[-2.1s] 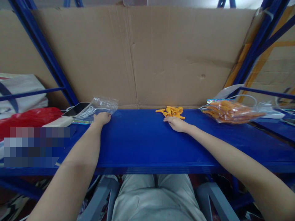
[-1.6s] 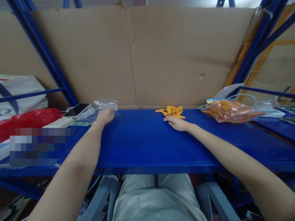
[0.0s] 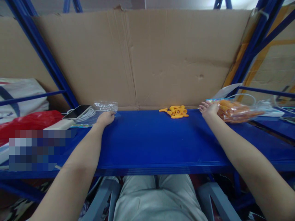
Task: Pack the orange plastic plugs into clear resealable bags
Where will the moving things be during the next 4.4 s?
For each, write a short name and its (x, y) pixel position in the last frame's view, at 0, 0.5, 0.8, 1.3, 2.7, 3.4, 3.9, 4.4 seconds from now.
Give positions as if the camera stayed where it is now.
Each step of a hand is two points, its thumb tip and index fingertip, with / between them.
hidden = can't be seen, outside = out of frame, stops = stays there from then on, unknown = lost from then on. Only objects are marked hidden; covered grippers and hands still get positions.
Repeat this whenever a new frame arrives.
clear plastic bag with colorful header: (229, 109) (229, 109) (230, 108) (231, 107) (207, 107) (169, 118) (169, 114) (168, 116)
bunch of orange plastic plugs: (224, 107) (224, 107) (227, 107) (226, 107) (205, 107) (165, 119) (167, 114) (166, 116)
left hand: (113, 115)/(115, 114) (113, 115)/(115, 114) (113, 115)/(115, 114) (112, 115)/(115, 114) (112, 115)/(115, 114) (146, 121)/(150, 111) (153, 128)/(155, 122) (155, 126)/(151, 125)
right hand: (215, 102)/(207, 100) (218, 105)/(210, 102) (220, 105)/(212, 102) (214, 105)/(212, 104) (193, 104)/(187, 107) (169, 119)/(171, 124) (175, 114)/(178, 116) unknown

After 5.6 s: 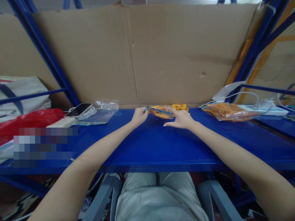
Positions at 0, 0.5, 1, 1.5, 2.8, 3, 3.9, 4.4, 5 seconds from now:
clear plastic bag with colorful header: (161, 112) (162, 111) (162, 111) (165, 110) (162, 98) (161, 98) (146, 88) (131, 76) (144, 102)
bunch of orange plastic plugs: (161, 112) (160, 111) (161, 111) (164, 111) (163, 104) (163, 106) (157, 112) (154, 114) (154, 111)
left hand: (148, 110)/(146, 116) (152, 114)/(149, 107) (149, 109)/(153, 108) (156, 110)/(157, 103) (154, 94)/(157, 93) (154, 91)/(155, 90) (141, 83)/(143, 84) (120, 84)/(123, 83) (134, 103)/(138, 96)
right hand: (163, 123)/(164, 107) (167, 108)/(165, 112) (168, 109)/(168, 114) (172, 107)/(174, 115) (166, 87)/(166, 88) (167, 86)/(166, 87) (164, 115)/(163, 118) (156, 110)/(154, 113) (158, 112)/(156, 111)

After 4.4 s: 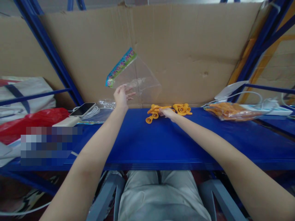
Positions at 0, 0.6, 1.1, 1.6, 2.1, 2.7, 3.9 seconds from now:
clear plastic bag with colorful header: (133, 76) (146, 101) (160, 106) (159, 113) (159, 109) (158, 110) (155, 115)
left hand: (123, 84)/(125, 83) (137, 103)/(141, 95) (146, 111)/(148, 105) (147, 113)/(150, 103) (150, 108)/(147, 100) (147, 105)/(146, 109) (140, 101)/(140, 106)
right hand: (158, 110)/(156, 112) (160, 111)/(158, 111) (170, 106)/(165, 108) (168, 106)/(168, 107) (170, 104)/(168, 106) (168, 102)/(167, 106) (165, 103)/(162, 105)

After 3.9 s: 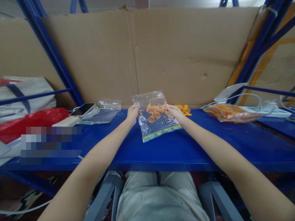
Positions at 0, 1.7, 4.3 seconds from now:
clear plastic bag with colorful header: (155, 116) (165, 102) (102, 109)
left hand: (140, 102)/(140, 107) (160, 122)/(162, 108) (114, 116)/(113, 116)
right hand: (165, 105)/(162, 106) (176, 98)/(173, 98) (162, 119)/(160, 118)

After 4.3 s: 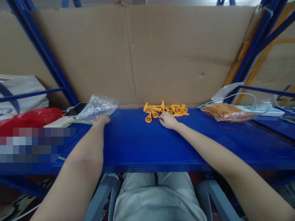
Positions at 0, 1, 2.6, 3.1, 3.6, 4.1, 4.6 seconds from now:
clear plastic bag with colorful header: (229, 112) (229, 112) (229, 112) (230, 112) (214, 105) (195, 97) (162, 105)
bunch of orange plastic plugs: (223, 111) (223, 111) (223, 111) (225, 111) (211, 104) (195, 96) (161, 106)
left hand: (110, 117)/(110, 116) (141, 115)/(142, 117) (148, 119)/(153, 117) (148, 119)/(153, 117) (148, 119)/(153, 117) (149, 117)/(152, 114) (148, 116)/(149, 103)
right hand: (160, 119)/(158, 118) (153, 124)/(150, 123) (208, 105)/(203, 102) (215, 108)/(209, 106) unknown

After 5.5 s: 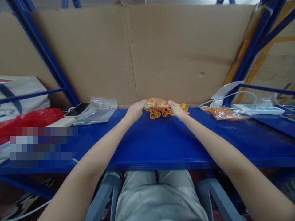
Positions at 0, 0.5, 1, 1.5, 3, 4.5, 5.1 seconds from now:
clear plastic bag with colorful header: (157, 105) (156, 106) (160, 96) (162, 96) (149, 92) (110, 67) (162, 104)
left hand: (139, 108)/(147, 101) (145, 105)/(148, 102) (152, 89)/(152, 89) (153, 92)/(154, 90) (143, 92)/(146, 92) (111, 77)/(116, 76) (152, 112)/(160, 108)
right hand: (167, 103)/(163, 102) (162, 102)/(160, 103) (165, 87)/(165, 89) (170, 83)/(169, 84) (160, 99)/(165, 88) (159, 109)/(159, 103) (177, 88)/(168, 99)

